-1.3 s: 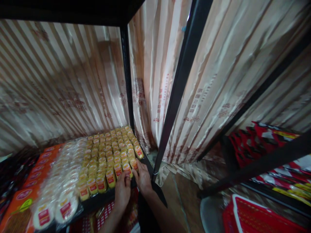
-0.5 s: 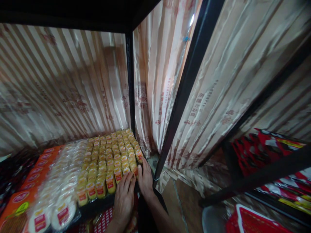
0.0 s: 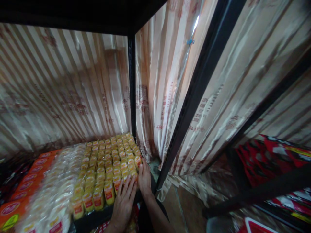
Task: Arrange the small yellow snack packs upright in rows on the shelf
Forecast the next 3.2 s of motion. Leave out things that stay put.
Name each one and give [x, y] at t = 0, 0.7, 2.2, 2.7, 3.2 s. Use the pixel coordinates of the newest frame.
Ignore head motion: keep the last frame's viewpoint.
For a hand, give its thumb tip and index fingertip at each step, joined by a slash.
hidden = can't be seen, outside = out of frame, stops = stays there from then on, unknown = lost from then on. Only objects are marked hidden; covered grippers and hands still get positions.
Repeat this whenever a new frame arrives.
small yellow snack pack: [125, 177] [127, 178] [127, 179] [128, 185] [128, 185]
left hand: [134, 195]/[137, 183] [140, 196]/[138, 183] [133, 189]/[135, 181] [101, 161]/[96, 151] [102, 161]/[97, 153]
right hand: [141, 165]/[142, 158] [137, 153]/[138, 149] unknown

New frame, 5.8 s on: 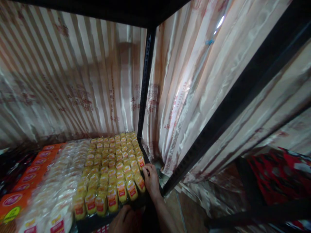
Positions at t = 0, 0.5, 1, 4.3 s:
right hand: [144, 168]/[142, 170] [140, 188]/[142, 176] [137, 184]/[139, 172] outside

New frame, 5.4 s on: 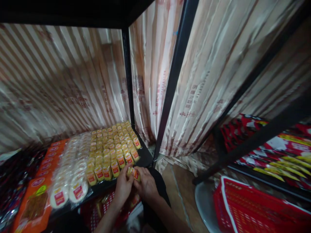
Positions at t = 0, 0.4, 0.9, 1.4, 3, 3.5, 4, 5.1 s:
small yellow snack pack: [133, 173] [141, 152] [140, 147] stops
small yellow snack pack: hidden hidden hidden hidden hidden hidden [116, 201] [122, 177]
left hand: [132, 173]/[132, 164] [132, 161]/[135, 151] [133, 161]/[139, 152] [134, 162]/[140, 153] unknown
right hand: [136, 178]/[134, 170] [143, 156]/[143, 148] [140, 149]/[141, 143] [139, 148]/[140, 143] unknown

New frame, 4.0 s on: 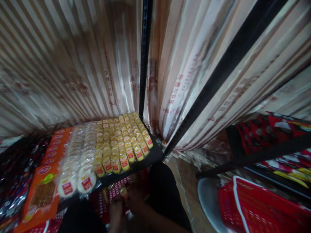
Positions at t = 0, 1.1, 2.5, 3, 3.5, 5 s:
small yellow snack pack: [124, 193] [132, 172] [139, 153] stops
small yellow snack pack: hidden hidden hidden hidden [120, 191] [152, 146]
right hand: [128, 200]/[124, 189] [136, 168]/[136, 157] unknown

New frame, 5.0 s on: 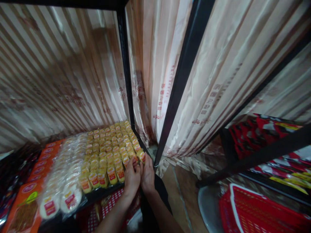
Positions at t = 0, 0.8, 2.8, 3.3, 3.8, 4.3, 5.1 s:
small yellow snack pack: hidden hidden hidden [110, 210] [114, 210] [128, 192] [137, 166]
left hand: [137, 165]/[135, 157] [138, 170]/[139, 162] unknown

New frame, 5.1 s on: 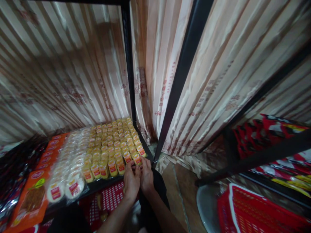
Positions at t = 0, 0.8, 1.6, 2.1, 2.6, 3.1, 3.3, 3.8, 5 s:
small yellow snack pack: hidden hidden hidden hidden [109, 197] [108, 201] [113, 202] [119, 198] [131, 175]
left hand: [137, 166]/[135, 162] [136, 170]/[137, 165] [105, 195]/[103, 196] unknown
right hand: [140, 166]/[139, 156] [140, 169]/[137, 163] unknown

